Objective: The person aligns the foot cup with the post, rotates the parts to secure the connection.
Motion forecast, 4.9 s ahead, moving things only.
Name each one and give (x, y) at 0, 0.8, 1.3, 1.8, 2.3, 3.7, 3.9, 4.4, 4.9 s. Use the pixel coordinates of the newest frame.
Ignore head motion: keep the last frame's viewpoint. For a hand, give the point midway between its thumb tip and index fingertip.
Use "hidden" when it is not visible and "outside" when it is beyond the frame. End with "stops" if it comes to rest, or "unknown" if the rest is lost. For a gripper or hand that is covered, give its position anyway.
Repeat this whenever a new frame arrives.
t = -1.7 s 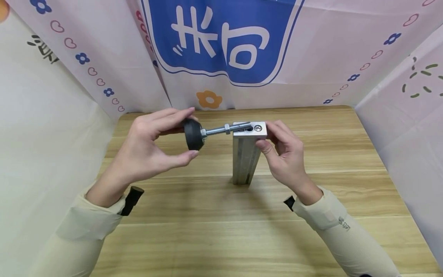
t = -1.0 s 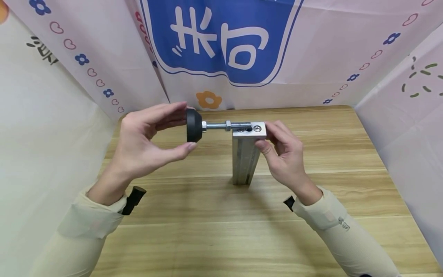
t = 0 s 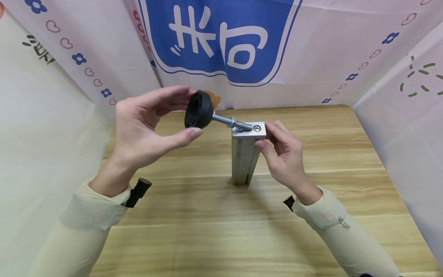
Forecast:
black foot cup with threaded bolt: (201, 110) (214, 98) (227, 93) (239, 89) (251, 87) (252, 87) (252, 87) (253, 88) (256, 88)
left hand: (186, 113) (203, 99) (217, 92) (230, 89) (242, 88) stops

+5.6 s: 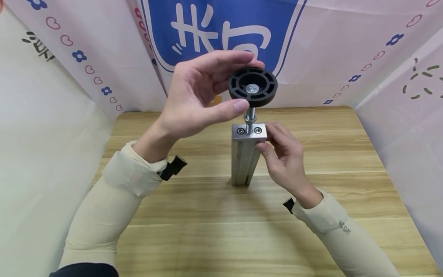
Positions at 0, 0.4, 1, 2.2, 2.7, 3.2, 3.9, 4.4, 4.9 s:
left hand: (242, 84) (249, 83) (247, 82) (249, 84) (246, 84) (249, 89) (246, 80) (246, 75) (250, 78)

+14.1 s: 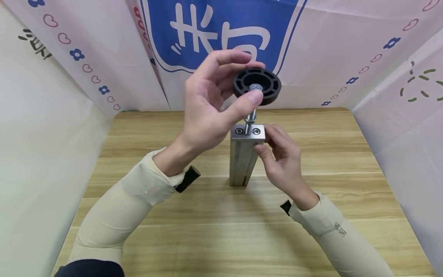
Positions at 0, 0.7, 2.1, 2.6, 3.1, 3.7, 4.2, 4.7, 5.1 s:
left hand: (246, 78) (256, 84) (249, 78) (252, 78) (247, 76) stops

